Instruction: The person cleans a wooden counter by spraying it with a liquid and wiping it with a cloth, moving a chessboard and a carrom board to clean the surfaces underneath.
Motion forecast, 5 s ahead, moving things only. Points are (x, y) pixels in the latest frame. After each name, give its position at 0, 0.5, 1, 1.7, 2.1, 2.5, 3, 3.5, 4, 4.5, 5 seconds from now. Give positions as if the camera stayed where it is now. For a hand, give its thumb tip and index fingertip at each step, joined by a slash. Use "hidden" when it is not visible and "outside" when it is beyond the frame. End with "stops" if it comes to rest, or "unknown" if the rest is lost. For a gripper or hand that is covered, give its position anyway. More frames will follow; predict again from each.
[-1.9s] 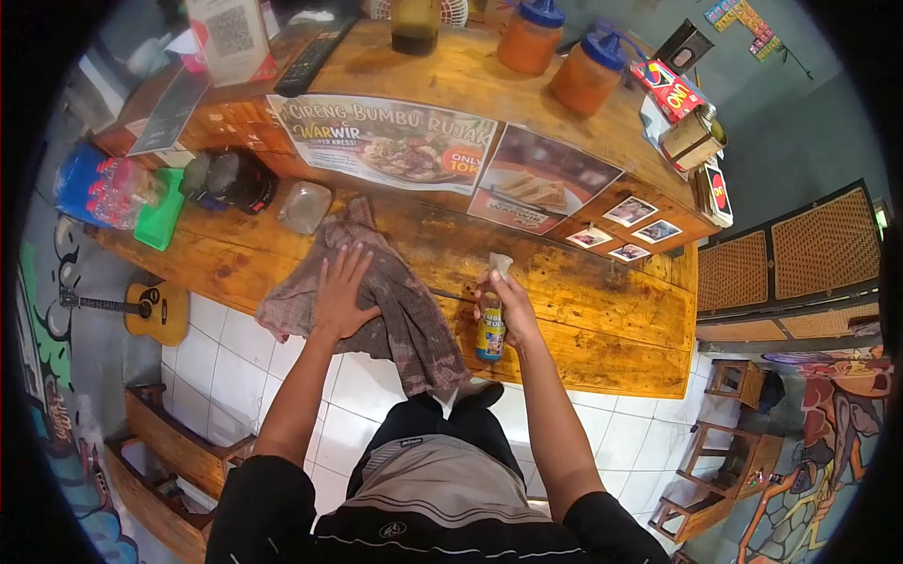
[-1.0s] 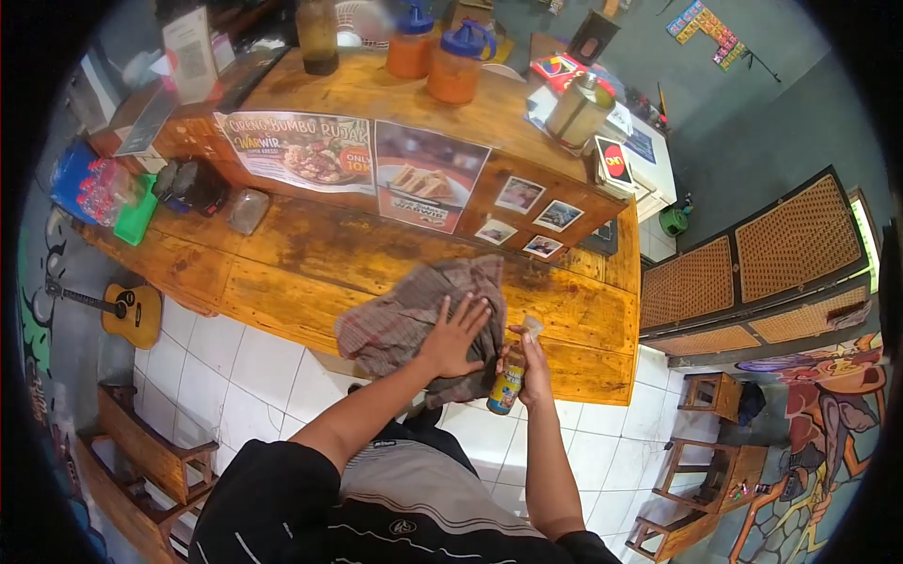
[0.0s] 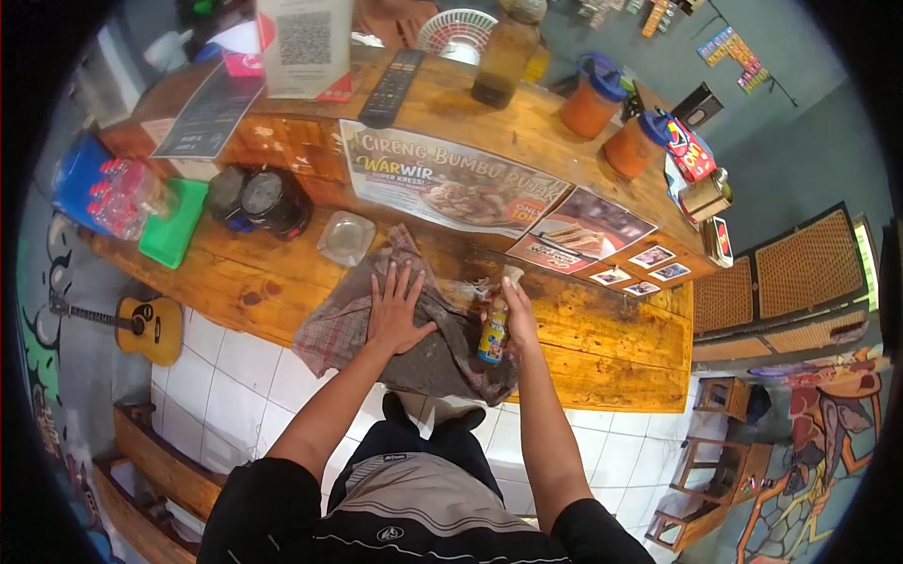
gray-brown checkered cloth: (401, 321) (466, 337) (470, 345) (474, 347) (474, 347) (464, 338) (420, 323) (440, 331) (471, 338) (561, 351) (424, 338)
spray bottle with yellow label: (497, 323) (550, 355) (593, 390) (606, 394) (574, 397) (542, 390) (506, 376) (563, 424) (593, 432) (616, 428) (537, 371)
left hand: (435, 324)/(423, 270) (513, 354)/(516, 306) (506, 363)/(521, 315) (682, 449)/(687, 461) (598, 485)/(637, 501) (504, 381)/(508, 340) (420, 356)/(411, 317) (483, 353)/(482, 308) (527, 357)/(527, 316) (595, 384)/(606, 345) (447, 359)/(441, 310)
right hand: (508, 280)/(497, 289) (568, 318)/(555, 314) (605, 354)/(591, 356) (621, 363)/(602, 357) (588, 363)/(570, 356) (564, 352)/(550, 339) (527, 338)/(512, 337) (582, 392)/(568, 387) (608, 408)/(594, 402) (635, 405)/(622, 391) (552, 332)/(536, 326)

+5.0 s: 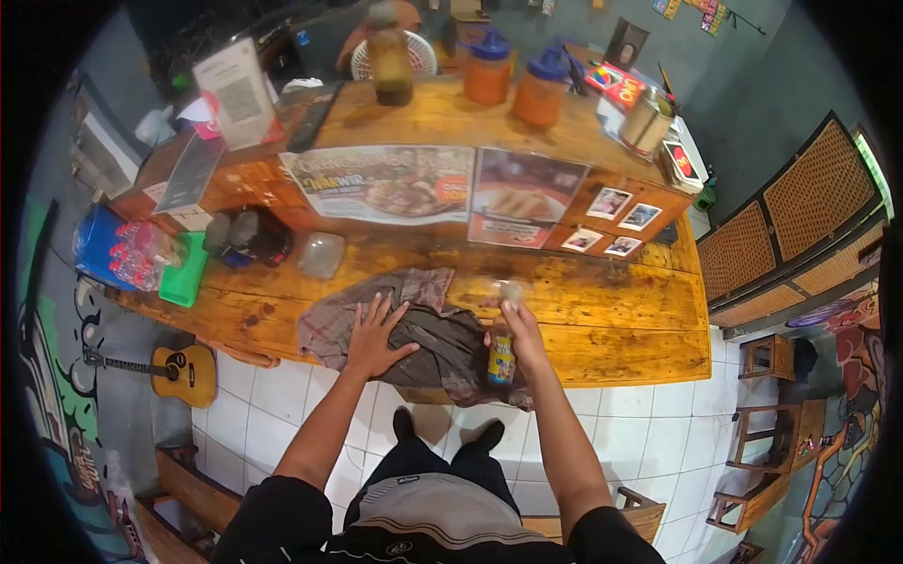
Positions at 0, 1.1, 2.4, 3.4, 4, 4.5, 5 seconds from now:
gray-brown checkered cloth: (406, 336) (396, 328) (311, 334) hidden (537, 336) (407, 337) (297, 331)
spray bottle with yellow label: (502, 345) (439, 291) (404, 349) (526, 381) (616, 417) (505, 378) (398, 310)
left hand: (420, 349)/(408, 303) (416, 330)/(395, 288) (328, 341)/(307, 301) unknown
right hand: (508, 301)/(496, 300) (431, 249)/(431, 256) (406, 306)/(404, 312) (543, 346)/(530, 341) (637, 387)/(622, 379) (516, 336)/(507, 328) (397, 266)/(399, 270)

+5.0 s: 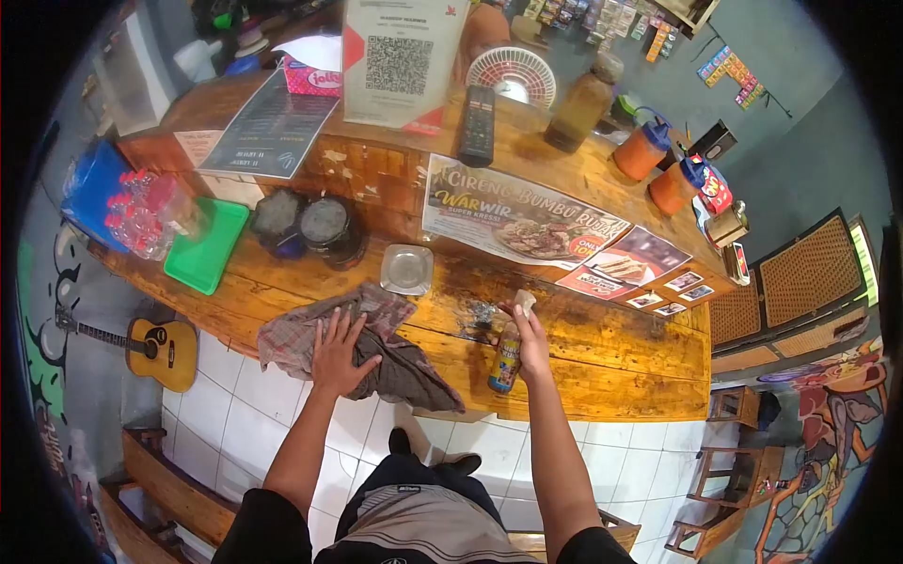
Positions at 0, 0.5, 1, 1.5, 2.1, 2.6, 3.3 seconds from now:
gray-brown checkered cloth: (356, 347) (415, 352) (400, 344) (302, 336) (318, 335) (330, 343) (525, 387)
spray bottle with yellow label: (509, 348) (530, 397) (489, 389) (390, 347) (418, 385) (483, 408) (592, 462)
left hand: (380, 359)/(364, 315) (460, 380)/(449, 333) (443, 375)/(437, 327) (333, 343)/(311, 300) (346, 357)/(332, 308) (367, 363)/(343, 320) (555, 405)/(562, 377)
right hand: (519, 306)/(510, 307) (549, 357)/(538, 352) (502, 341)/(488, 349) (380, 306)/(378, 316) (415, 344)/(410, 345) (489, 368)/(477, 372) (610, 436)/(596, 425)

